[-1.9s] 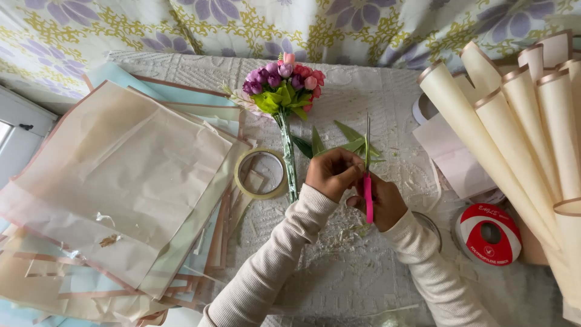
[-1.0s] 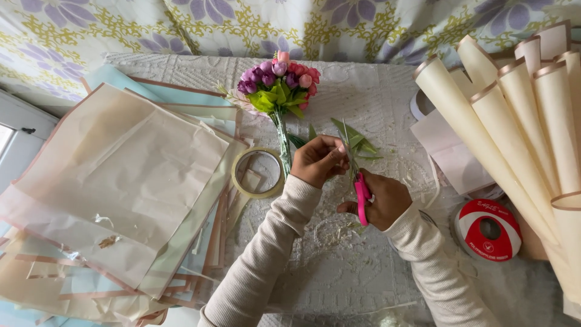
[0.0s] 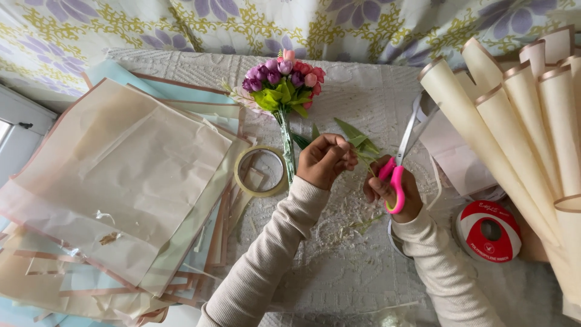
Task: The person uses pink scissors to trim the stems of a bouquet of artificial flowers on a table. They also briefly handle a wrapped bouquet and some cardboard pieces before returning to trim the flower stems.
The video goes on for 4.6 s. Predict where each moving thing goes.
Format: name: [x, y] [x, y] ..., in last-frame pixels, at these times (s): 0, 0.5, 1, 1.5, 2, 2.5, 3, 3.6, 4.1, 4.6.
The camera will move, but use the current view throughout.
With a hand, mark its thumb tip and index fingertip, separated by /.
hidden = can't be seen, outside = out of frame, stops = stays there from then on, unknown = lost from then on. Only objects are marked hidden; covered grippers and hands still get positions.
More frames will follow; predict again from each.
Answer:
pink-handled scissors: [399, 163] [439, 173] [443, 177] [441, 186] [458, 172] [428, 196] [430, 188] [442, 178] [450, 175] [385, 167]
thin green stem piece: [365, 163] [368, 170] [376, 173] [378, 180] [380, 183] [366, 160] [379, 162] [381, 164] [379, 167] [337, 139]
left hand: [346, 143]/[346, 144] [360, 154]/[360, 153] [365, 158]/[363, 156] [371, 170]/[368, 167] [373, 177]/[369, 160] [364, 159]/[358, 153] [376, 166]/[366, 164] [377, 169]/[367, 168] [374, 170]/[368, 170] [336, 138]/[334, 133]
right hand: [371, 181]/[370, 177] [376, 175]/[399, 166] [376, 174]/[406, 169] [375, 179]/[407, 182] [398, 160]/[428, 170] [378, 172]/[405, 184] [379, 165]/[407, 177] [382, 164]/[412, 173] [383, 164]/[417, 170] [366, 194]/[365, 179]

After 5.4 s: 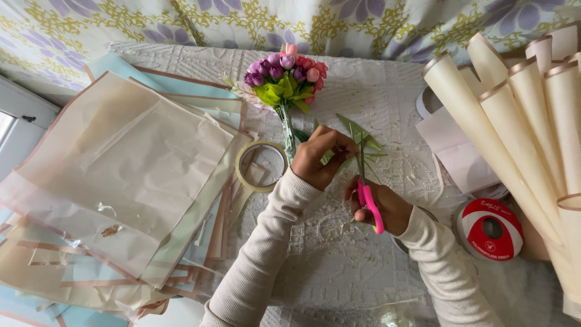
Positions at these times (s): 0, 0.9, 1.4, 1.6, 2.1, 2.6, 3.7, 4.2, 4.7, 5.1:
pink-handled scissors: [362, 179] [365, 176] [363, 176] [366, 178] [367, 178] [365, 175] [439, 155] [368, 168] [373, 165] [386, 149]
left hand: [351, 151]/[352, 150] [352, 147]/[357, 153] [350, 144]/[356, 153] [349, 145]/[354, 153] [355, 152]/[358, 161] [351, 150]/[355, 159] [367, 172]/[365, 168] [357, 162]/[360, 153] [366, 174]/[367, 163] [357, 165]/[363, 161]
right hand: [351, 219]/[346, 199] [353, 213]/[348, 201] [357, 211]/[352, 202] [360, 213]/[350, 202] [360, 211]/[353, 201] [360, 213]/[352, 201] [396, 160]/[398, 155] [349, 199]/[351, 189] [350, 191]/[357, 183] [364, 169]/[372, 170]

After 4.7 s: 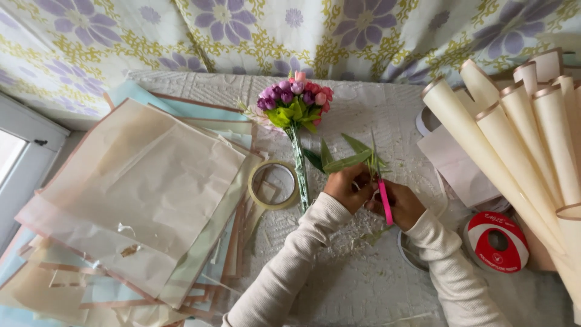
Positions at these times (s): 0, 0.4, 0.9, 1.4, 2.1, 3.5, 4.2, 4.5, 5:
pink-handled scissors: [379, 178] [390, 163] [404, 156] [394, 169] [383, 175] [373, 182] stops
thin green stem piece: [372, 170] [365, 165] [369, 170] [363, 160] stops
left hand: [373, 187]/[373, 176] [364, 179]/[369, 174] [382, 189]/[382, 193] [358, 169]/[362, 174] [364, 163]/[361, 176] [359, 164]/[360, 164] [362, 161]/[361, 165] [360, 161]/[359, 161] [363, 163]/[365, 161]
right hand: [359, 203]/[365, 195] [371, 182]/[378, 183] [378, 178]/[381, 173] [370, 202]/[378, 168] [367, 206]/[371, 175] [358, 215]/[366, 198] stops

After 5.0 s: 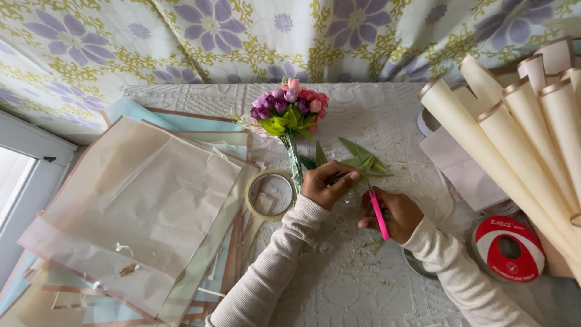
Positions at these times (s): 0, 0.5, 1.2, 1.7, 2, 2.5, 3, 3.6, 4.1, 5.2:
left hand: [358, 173]/[360, 170] [357, 172]/[359, 170] [355, 171]/[355, 169] [359, 174]/[358, 173] [358, 172]/[356, 169] [354, 176]/[361, 167] [356, 178]/[356, 166] [349, 170]/[348, 160] [350, 173]/[351, 167] [359, 183]/[360, 175]
right hand: [358, 224]/[365, 206] [357, 225]/[364, 205] [356, 219]/[368, 207] [355, 223]/[372, 207] [357, 217]/[372, 204] [358, 214]/[370, 205] [359, 211]/[372, 206] [358, 212]/[374, 207] [357, 222]/[374, 209] [362, 213]/[379, 204]

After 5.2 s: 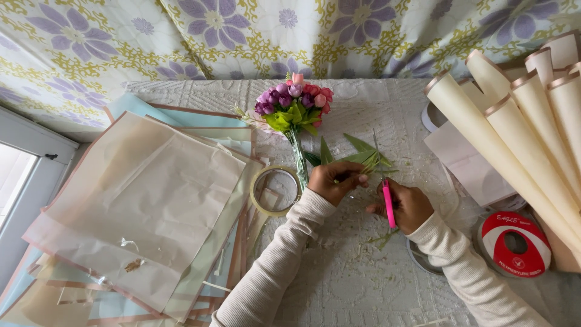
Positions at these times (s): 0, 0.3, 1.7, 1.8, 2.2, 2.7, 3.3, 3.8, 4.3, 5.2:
pink-handled scissors: [384, 180] [384, 180] [379, 183] [379, 183] [382, 183] [381, 183] [375, 187] [376, 193] stops
thin green stem piece: [369, 169] [369, 170] [362, 163] [363, 164] [360, 160] [360, 165] [365, 167] [363, 169] [365, 169] [366, 175]
left hand: [366, 178]/[366, 170] [364, 176]/[368, 173] [355, 166]/[358, 170] [354, 165]/[358, 169] [350, 160]/[356, 158] [348, 161]/[358, 164] [356, 171]/[363, 172] [356, 177]/[360, 170] [353, 173]/[364, 171] [359, 178]/[368, 179]
right hand: [367, 209]/[384, 200] [367, 206]/[384, 200] [363, 215]/[379, 206] [364, 214]/[379, 205] [366, 213]/[381, 204] [365, 214]/[375, 198] [364, 220]/[372, 202] [364, 222]/[378, 211] [366, 224]/[381, 212] [368, 223]/[384, 213]

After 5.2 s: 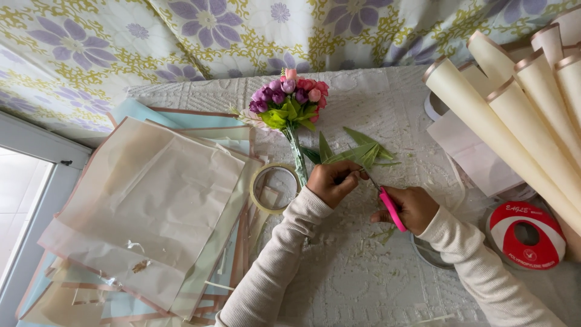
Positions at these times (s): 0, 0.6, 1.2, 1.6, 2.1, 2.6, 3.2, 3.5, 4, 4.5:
pink-handled scissors: [379, 189] [377, 190] [387, 180] stops
left hand: [356, 174]/[366, 175] [360, 176]/[362, 182] [361, 173]/[361, 169] [356, 165]/[365, 170] [358, 164]/[365, 167] [359, 165]/[363, 169] [368, 173]/[372, 170] [365, 170]/[373, 170] [363, 167]/[370, 167] [358, 162]/[362, 160]
right hand: [369, 218]/[385, 207] [369, 222]/[389, 208] [373, 208]/[393, 199] [371, 213]/[391, 199] [373, 207]/[392, 194] [371, 210]/[390, 196] [369, 219]/[381, 196] [369, 217]/[381, 197] [370, 214]/[385, 200] [372, 216]/[389, 203]

